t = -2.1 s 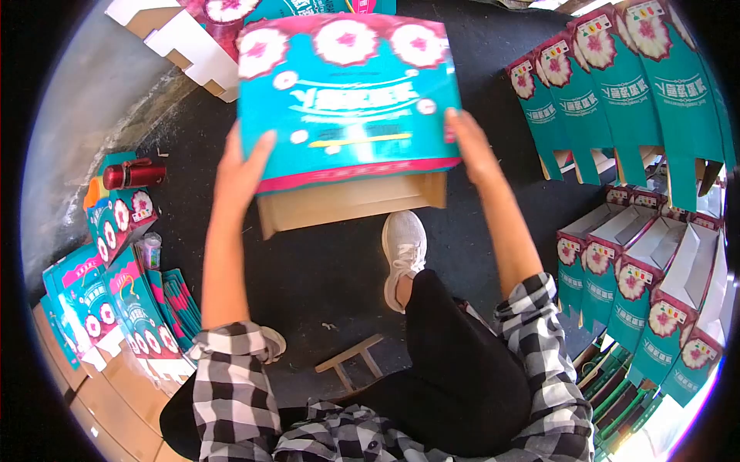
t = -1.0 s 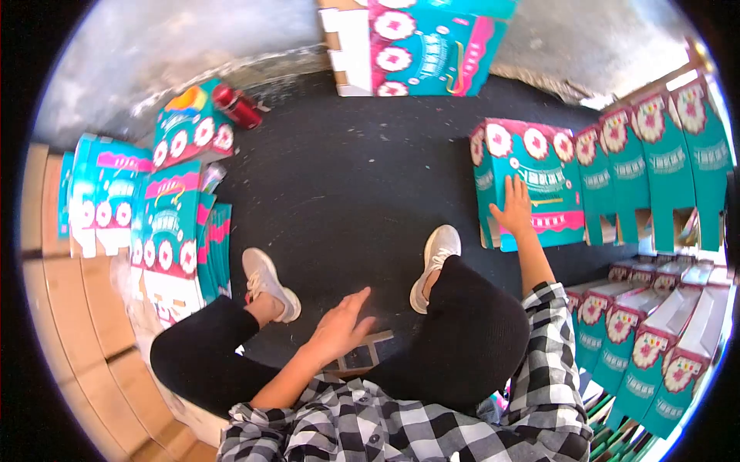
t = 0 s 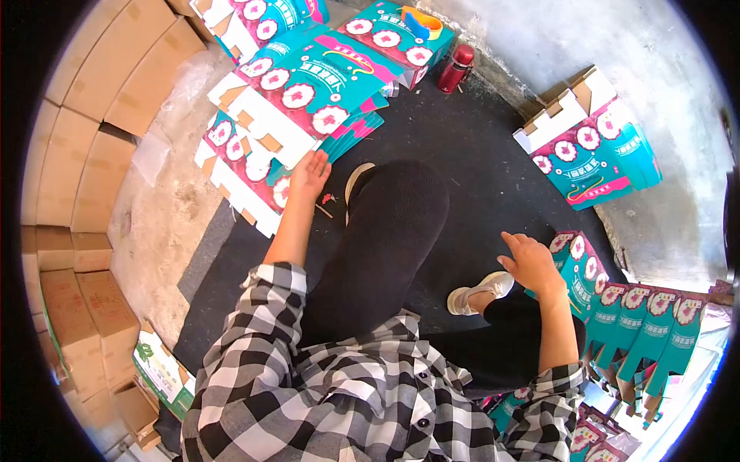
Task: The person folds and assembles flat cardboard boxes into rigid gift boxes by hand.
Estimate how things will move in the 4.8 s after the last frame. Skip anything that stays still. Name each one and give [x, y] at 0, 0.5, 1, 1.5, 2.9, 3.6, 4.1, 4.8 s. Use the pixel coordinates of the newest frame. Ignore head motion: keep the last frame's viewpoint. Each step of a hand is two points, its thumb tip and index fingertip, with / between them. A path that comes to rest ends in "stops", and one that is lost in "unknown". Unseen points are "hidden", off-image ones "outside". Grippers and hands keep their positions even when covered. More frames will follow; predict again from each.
teal and pink cardboard gift box: [303, 88] [307, 90] [304, 101] [448, 108] [520, 220] [517, 220] [514, 219] [498, 207]
left hand: [310, 153]/[316, 151] [294, 137]/[309, 140] [301, 139]/[299, 139] [389, 116]/[388, 104] [476, 261]/[511, 241] [474, 281]/[512, 255] [484, 293]/[497, 257] [492, 288]/[512, 267]
right hand: [504, 260]/[508, 234] [494, 252]/[496, 225] [499, 255]/[504, 228] [573, 223]/[599, 198] [583, 213]/[571, 222] [591, 186]/[605, 167] [563, 197]/[568, 198] [568, 202]/[572, 203]

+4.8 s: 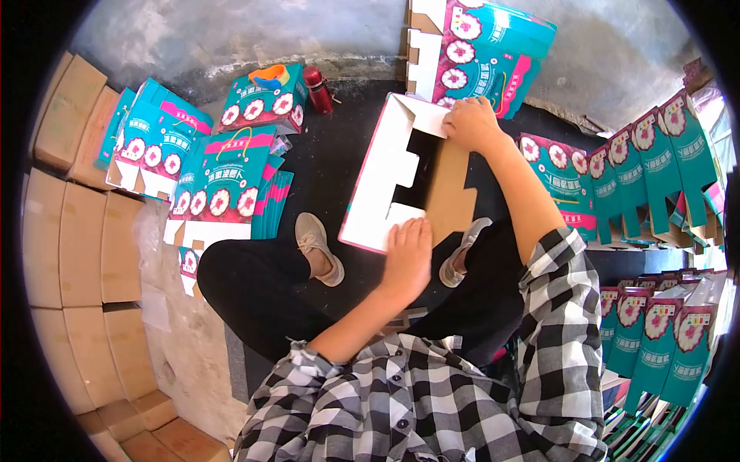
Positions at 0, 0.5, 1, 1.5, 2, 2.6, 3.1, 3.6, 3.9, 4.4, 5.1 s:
teal and pink cardboard gift box: [405, 176] [378, 181] [377, 180] [373, 185] [394, 211] [384, 171] [414, 202] [419, 199] [418, 203] [411, 206] [412, 210]
left hand: [421, 251]/[424, 221] [348, 217]/[333, 197] [381, 233]/[363, 209] [288, 205]/[296, 202] [312, 227]/[326, 223] [295, 219]/[310, 208] [353, 215]/[339, 198] [359, 218]/[351, 206] [346, 219]/[335, 203] [336, 209]/[341, 204] [362, 234]/[344, 205]
right hand: [447, 125]/[455, 122] [441, 137]/[445, 129] [433, 191]/[417, 166] [442, 130]/[448, 124] [454, 130]/[440, 143] [464, 146]/[452, 138] [457, 175]/[465, 170] [470, 139]/[473, 159] [461, 159]/[473, 155] [459, 201]/[449, 160] [462, 188]/[467, 160]

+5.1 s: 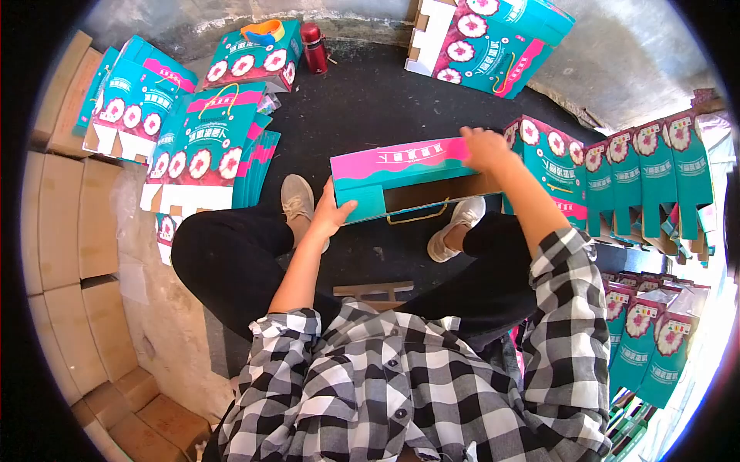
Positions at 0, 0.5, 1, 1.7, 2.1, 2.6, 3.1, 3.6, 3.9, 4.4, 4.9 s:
teal and pink cardboard gift box: [412, 181] [408, 179] [412, 180] [472, 142] [545, 169] [560, 169] [562, 162] stops
left hand: [356, 203]/[338, 171] [356, 197]/[340, 173] [367, 191]/[353, 185] [435, 180]/[418, 152] [520, 195]/[514, 157] [512, 200]/[517, 176] [448, 232]/[459, 198] [296, 454]/[256, 390] [246, 191]/[248, 185] [225, 183]/[235, 182] [198, 170]/[209, 169]
right hand: [464, 163]/[472, 135] [471, 202]/[470, 178] [470, 165]/[485, 147] [557, 170]/[560, 158] [603, 214]/[593, 214] [557, 175]/[579, 159] [545, 179]/[560, 155] [426, 173]/[413, 144] [433, 186]/[426, 161] [422, 190]/[412, 165] [421, 195]/[409, 169]

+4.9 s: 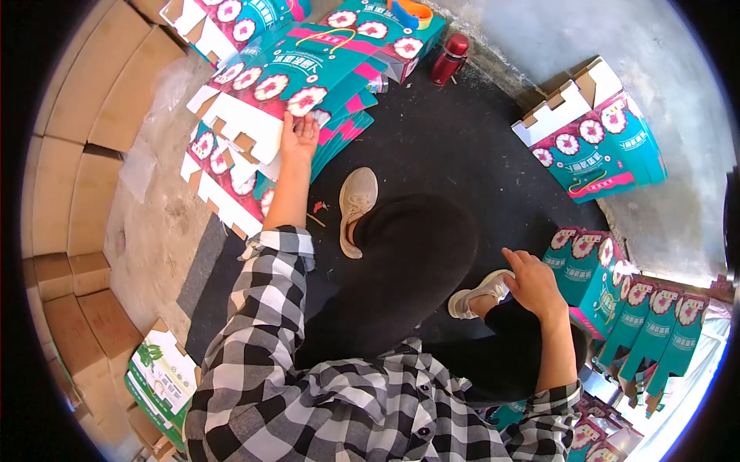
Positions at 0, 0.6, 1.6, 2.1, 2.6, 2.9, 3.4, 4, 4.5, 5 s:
teal and pink cardboard gift box: [289, 83] [386, 81] [518, 252] [528, 237] [517, 236] [516, 243] [511, 236] [506, 235] [494, 221] [480, 203]
left hand: [285, 112]/[295, 116] [329, 172]/[326, 156] [536, 289]/[556, 236] [469, 294]/[508, 272] [453, 300]/[506, 281] [466, 315]/[503, 286] [473, 320]/[492, 284] [489, 329]/[510, 309] [453, 288]/[471, 273] [462, 243]/[471, 216]
right hand: [506, 276]/[508, 249] [552, 248]/[576, 217] [581, 263]/[559, 255] [595, 238]/[580, 244] [578, 225]/[605, 213] [573, 227]/[587, 213] [581, 191]/[579, 187] [557, 210]/[571, 192] [563, 242]/[569, 254] [550, 245]/[562, 224]

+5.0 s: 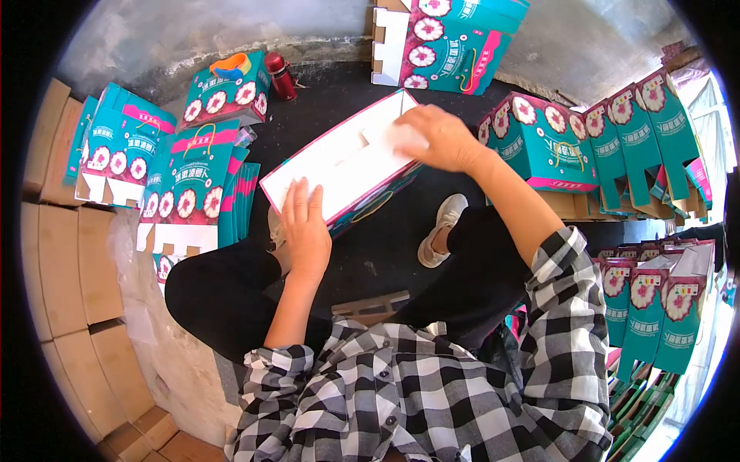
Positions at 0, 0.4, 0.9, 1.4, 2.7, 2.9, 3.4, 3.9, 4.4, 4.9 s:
teal and pink cardboard gift box: [350, 165] [355, 160] [350, 167] [367, 201] [392, 194] [394, 191] [392, 197] stops
left hand: [325, 209]/[310, 184] [345, 215]/[328, 193] [263, 190]/[251, 181] [281, 201]/[303, 201] [337, 218]/[322, 206] [330, 218]/[319, 206] [313, 220]/[312, 210] [337, 223]/[322, 204] [336, 227]/[322, 206] [314, 209]/[324, 215]
right hand: [404, 149]/[401, 124] [402, 178]/[392, 158] [426, 114]/[430, 105] [428, 124]/[417, 149] [418, 159]/[436, 163] [437, 128]/[448, 147] [441, 189]/[442, 147] [433, 188]/[430, 156] [440, 171]/[445, 179] [444, 178]/[459, 156]

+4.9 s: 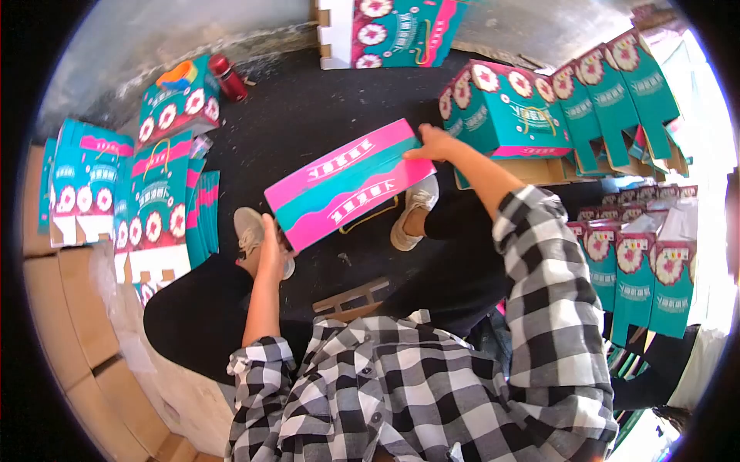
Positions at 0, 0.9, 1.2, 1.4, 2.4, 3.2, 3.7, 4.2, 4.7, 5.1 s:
teal and pink cardboard gift box: [350, 186] [510, 87] [532, 102] [534, 102] [533, 94] stops
left hand: [272, 214]/[285, 215] [469, 143]/[446, 97] [510, 157]/[506, 108] [517, 155]/[516, 109] [239, 211]/[227, 187] [199, 200]/[206, 197] [179, 215]/[162, 205] [170, 211]/[157, 211] [160, 209]/[145, 200] [147, 199]/[143, 179]
right hand: [404, 160]/[418, 134] [602, 136]/[591, 123] [583, 157]/[584, 158] [575, 160]/[582, 155] [409, 144]/[397, 125] [366, 200]/[364, 185] [362, 206]/[359, 184] [357, 202]/[356, 185] [358, 209]/[352, 187] [348, 201]/[347, 181]

